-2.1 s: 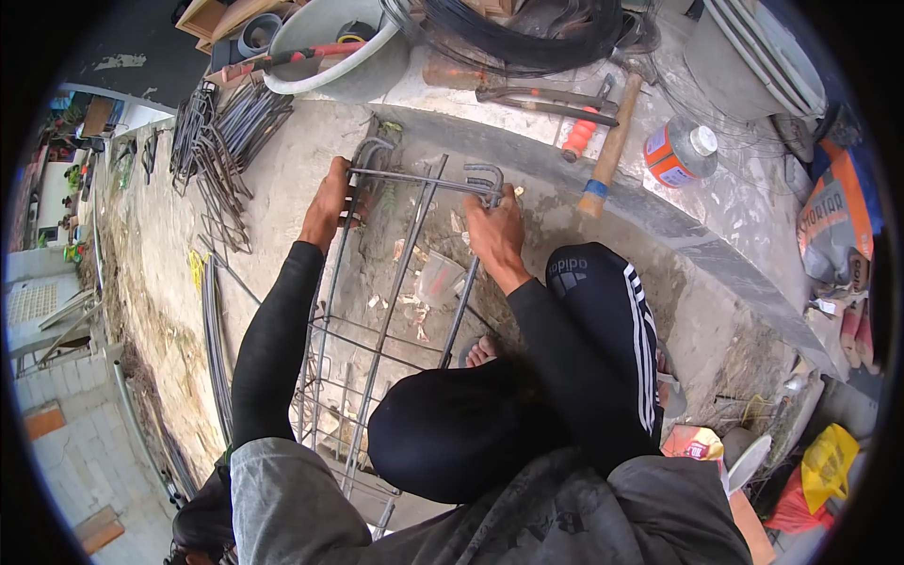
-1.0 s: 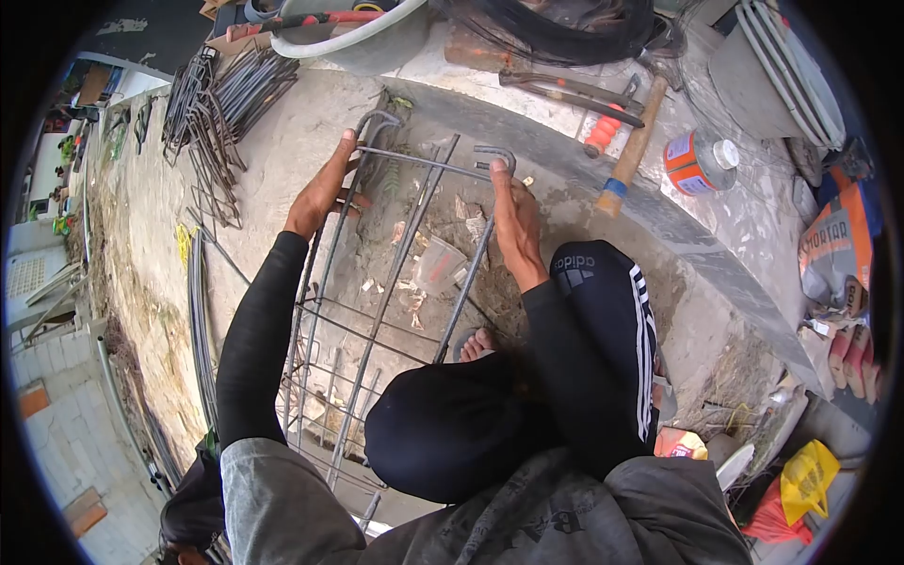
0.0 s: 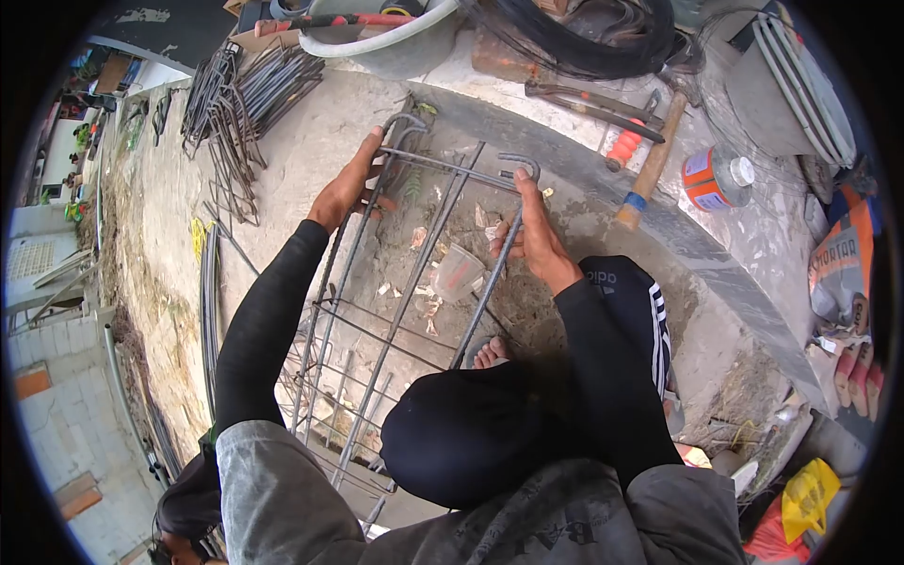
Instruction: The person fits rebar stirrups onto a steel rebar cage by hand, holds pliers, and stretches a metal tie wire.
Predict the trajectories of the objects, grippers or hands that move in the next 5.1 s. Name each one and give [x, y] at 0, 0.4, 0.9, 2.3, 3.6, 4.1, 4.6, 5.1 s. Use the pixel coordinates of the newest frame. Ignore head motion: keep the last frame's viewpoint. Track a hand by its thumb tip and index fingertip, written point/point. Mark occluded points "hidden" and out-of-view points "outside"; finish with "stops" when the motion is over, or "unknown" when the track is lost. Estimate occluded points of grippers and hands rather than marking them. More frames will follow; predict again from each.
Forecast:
rectangular rebar stirrup: [446, 167] [450, 169] [449, 168] [452, 169] [457, 179] [455, 176] [460, 179] [453, 175]
long steel rebar cage: [384, 343] [386, 342] [383, 339] [398, 348] [392, 338] [388, 341] [387, 345] [393, 325]
left hand: [377, 132]/[384, 149] [367, 134]/[388, 157] [360, 132]/[395, 160] [361, 140]/[400, 149] [399, 149]/[415, 155] [385, 144]/[412, 156] [381, 150]/[404, 170] [362, 150]/[364, 159]
right hand: [523, 177]/[515, 192] [530, 168]/[555, 159] [368, 107]/[409, 112] [378, 121]/[407, 122] [398, 134]/[414, 131] [392, 131]/[415, 135] [381, 123]/[411, 129] [559, 160]/[543, 178]

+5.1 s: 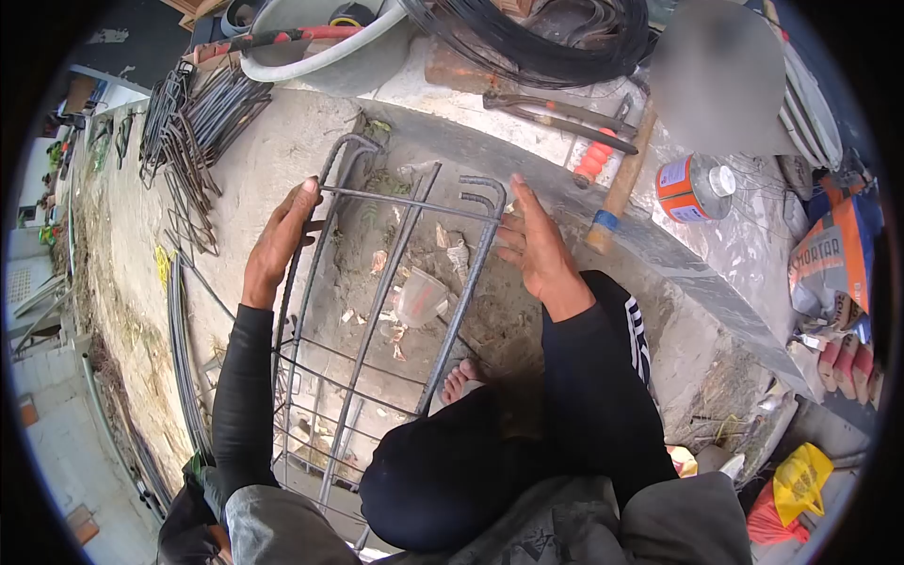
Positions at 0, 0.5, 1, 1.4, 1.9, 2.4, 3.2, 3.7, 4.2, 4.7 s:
rectangular rebar stirrup: [407, 202] [408, 204] [395, 202] [391, 219] [395, 219] [389, 216] [389, 222] [391, 222] [399, 223] [400, 228]
long steel rebar cage: [353, 367] [366, 380] [352, 382] [354, 387] [347, 398] [345, 386] [335, 385] [336, 379] [342, 380] [344, 385]
left hand: [306, 186]/[313, 189] [508, 335]/[481, 310] [474, 318]/[470, 299] [473, 312]/[469, 288] [263, 203]/[282, 208] [322, 172]/[340, 180] [317, 175]/[341, 187] [325, 183]/[352, 193] [323, 179]/[351, 182] [321, 195]/[342, 202]
right hand: [521, 182]/[505, 197] [491, 207]/[474, 212] [478, 204]/[472, 212] [475, 241]/[464, 252] [483, 223]/[471, 221] [458, 231]/[462, 229] [353, 109]/[383, 94] [316, 161]/[356, 164] [330, 158]/[365, 153] [332, 155]/[367, 152]

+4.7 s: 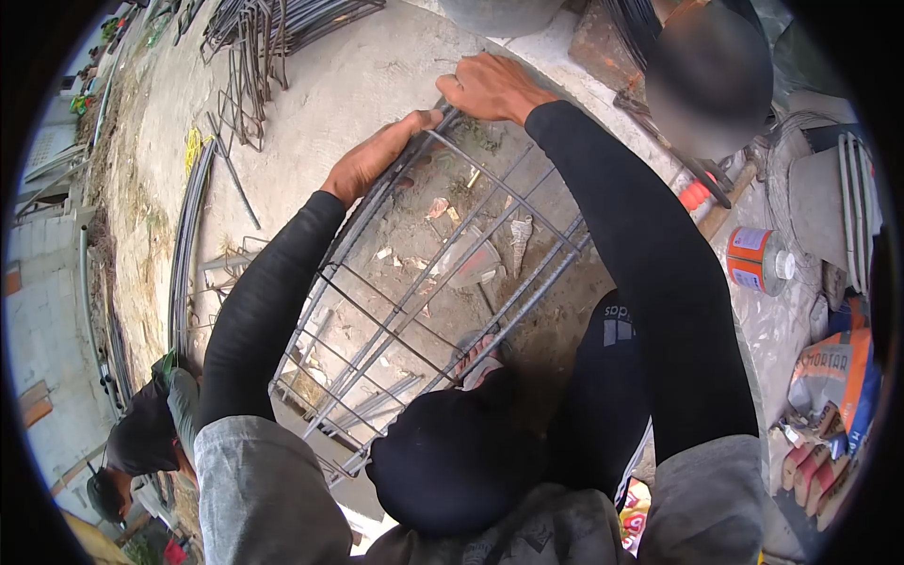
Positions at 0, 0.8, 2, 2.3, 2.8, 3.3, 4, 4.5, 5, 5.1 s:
rectangular rebar stirrup: [501, 185] [479, 184] [475, 181] [478, 183] [494, 193] stops
long steel rebar cage: [384, 332] [386, 326] [378, 317] [379, 328] [326, 461] stops
long-handled steel pliers: [678, 148] [678, 148] [678, 148] [663, 134] [678, 183] [590, 273] [599, 296] [612, 291] [600, 289] [602, 258]
left hand: [430, 119]/[437, 135] [429, 102]/[433, 128] [430, 93]/[431, 130] [436, 97]/[415, 108] [527, 370]/[501, 359] outside/[598, 548] outside/[290, 491] outside/[183, 463] unknown
right hand: [447, 84]/[482, 95] [586, 223]/[557, 222] [649, 285]/[642, 254] [704, 181]/[718, 164] [728, 245]/[716, 242] [613, 310]/[594, 287] [603, 330]/[598, 310] [640, 343]/[618, 314] [612, 330]/[600, 301] [613, 302]/[602, 274]

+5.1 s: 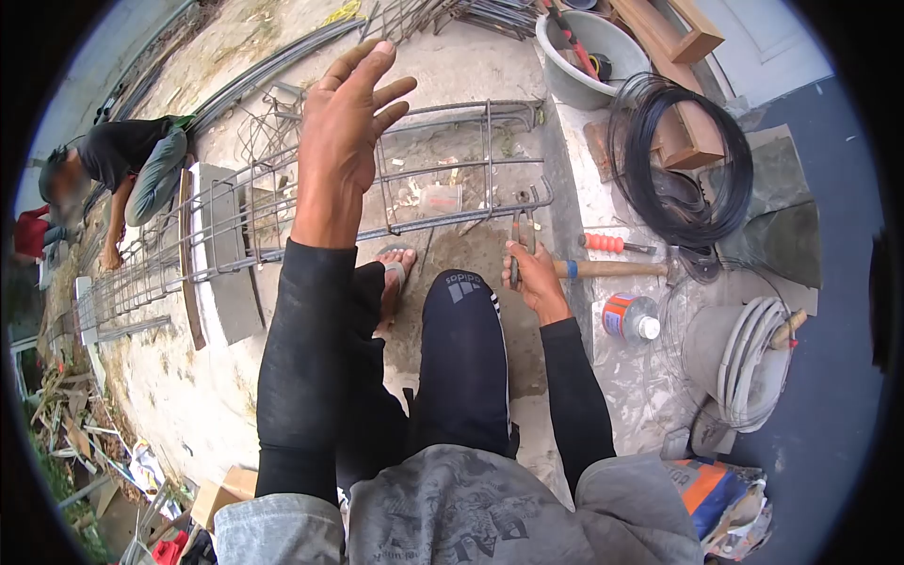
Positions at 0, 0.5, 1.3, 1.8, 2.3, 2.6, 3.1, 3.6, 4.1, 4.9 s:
long-handled steel pliers: [520, 237] [562, 233] [505, 138] [502, 141] [505, 135] [503, 130] [516, 261] [504, 256] [499, 246] [489, 244]
left hand: [392, 46]/[382, 47] [356, 38]/[354, 43] [344, 32]/[345, 37] [317, 35]/[322, 39] [297, 39]/[297, 44] [289, 43]/[288, 51] [290, 44]/[289, 50] [326, 42]/[321, 47] [342, 42]/[337, 47] [370, 37]/[358, 43]
right hand: [508, 242]/[513, 235] [549, 259]/[560, 229] [496, 132]/[497, 129] [501, 141]/[512, 128] [495, 133]/[505, 123] [491, 126]/[506, 121] [513, 284]/[527, 258] [501, 270]/[518, 249] [495, 264]/[506, 239] [492, 246]/[508, 228]

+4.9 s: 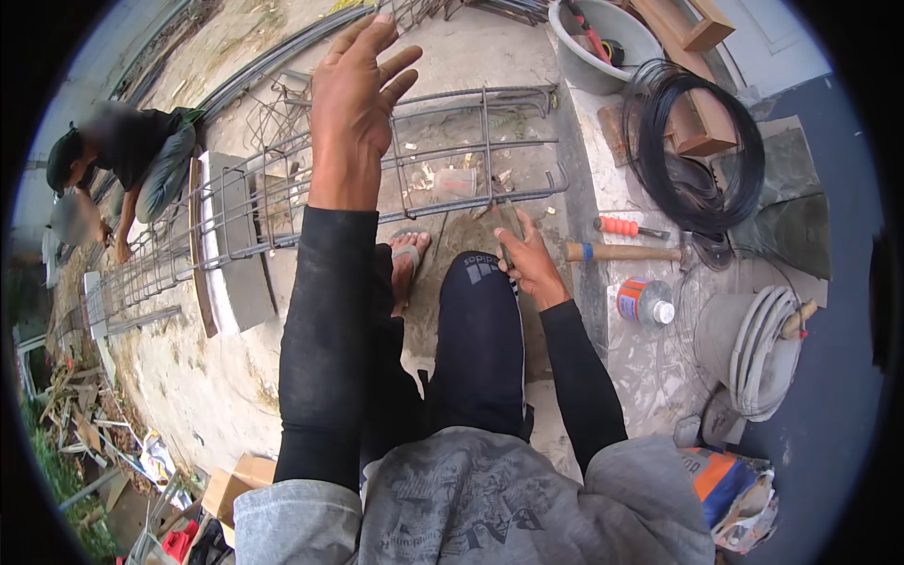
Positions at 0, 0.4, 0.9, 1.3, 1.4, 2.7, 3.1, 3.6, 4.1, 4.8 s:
long-handled steel pliers: [506, 226] [524, 235] [519, 132] [521, 119] [510, 120] [488, 116] [503, 117] [527, 252] [502, 236] [532, 228]
left hand: [391, 17]/[376, 24] [380, 16]/[364, 26] [376, 15]/[368, 22] [364, 13]/[361, 18] [379, 9]/[373, 17] [373, 16]/[368, 19] [382, 11]/[372, 18] [378, 15]/[364, 21] [426, 25]/[409, 27] [411, 19]/[397, 23]
right hand: [509, 228]/[524, 211] [519, 251]/[533, 230] [515, 140]/[528, 127] [501, 119]/[508, 112] [499, 120]/[506, 113] [486, 124]/[492, 115] [496, 121]/[502, 110] [527, 277]/[539, 249] [502, 251]/[520, 229] [520, 240]/[543, 227]

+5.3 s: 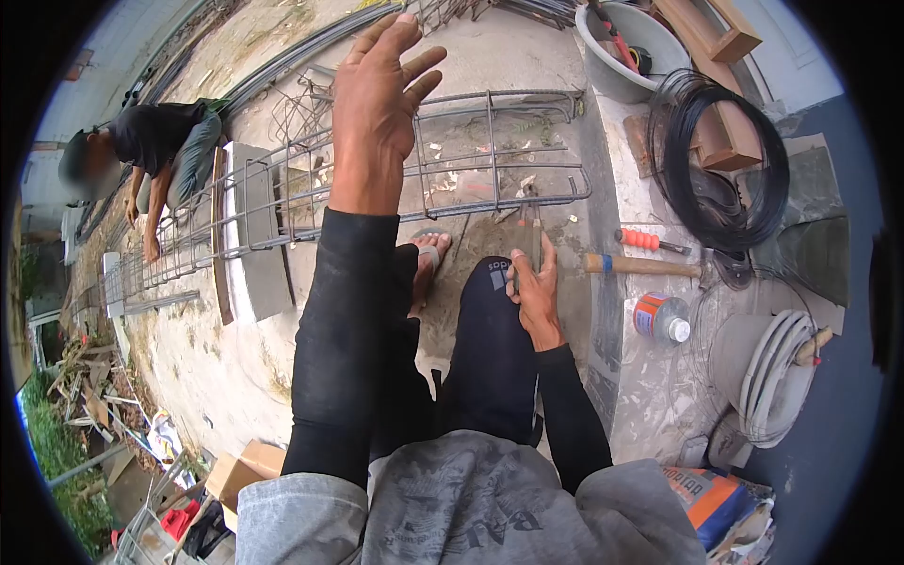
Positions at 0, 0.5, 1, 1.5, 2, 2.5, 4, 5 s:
long-handled steel pliers: [527, 230] [505, 235] [552, 251] [507, 122] [505, 124] [533, 118] [535, 244] [529, 250]
left hand: [406, 22]/[402, 20] [389, 17]/[386, 15] [370, 15]/[365, 23] [378, 18]/[380, 23] [393, 12]/[394, 16] [382, 14]/[380, 17] [426, 24]/[419, 28] [445, 22]/[427, 25]
right hand: [515, 252]/[538, 233] [498, 252]/[521, 231] [546, 282]/[565, 254] [499, 127]/[511, 121] [492, 129]/[508, 121] [518, 117]/[538, 114] [519, 280]/[520, 262] [516, 261]/[517, 259]

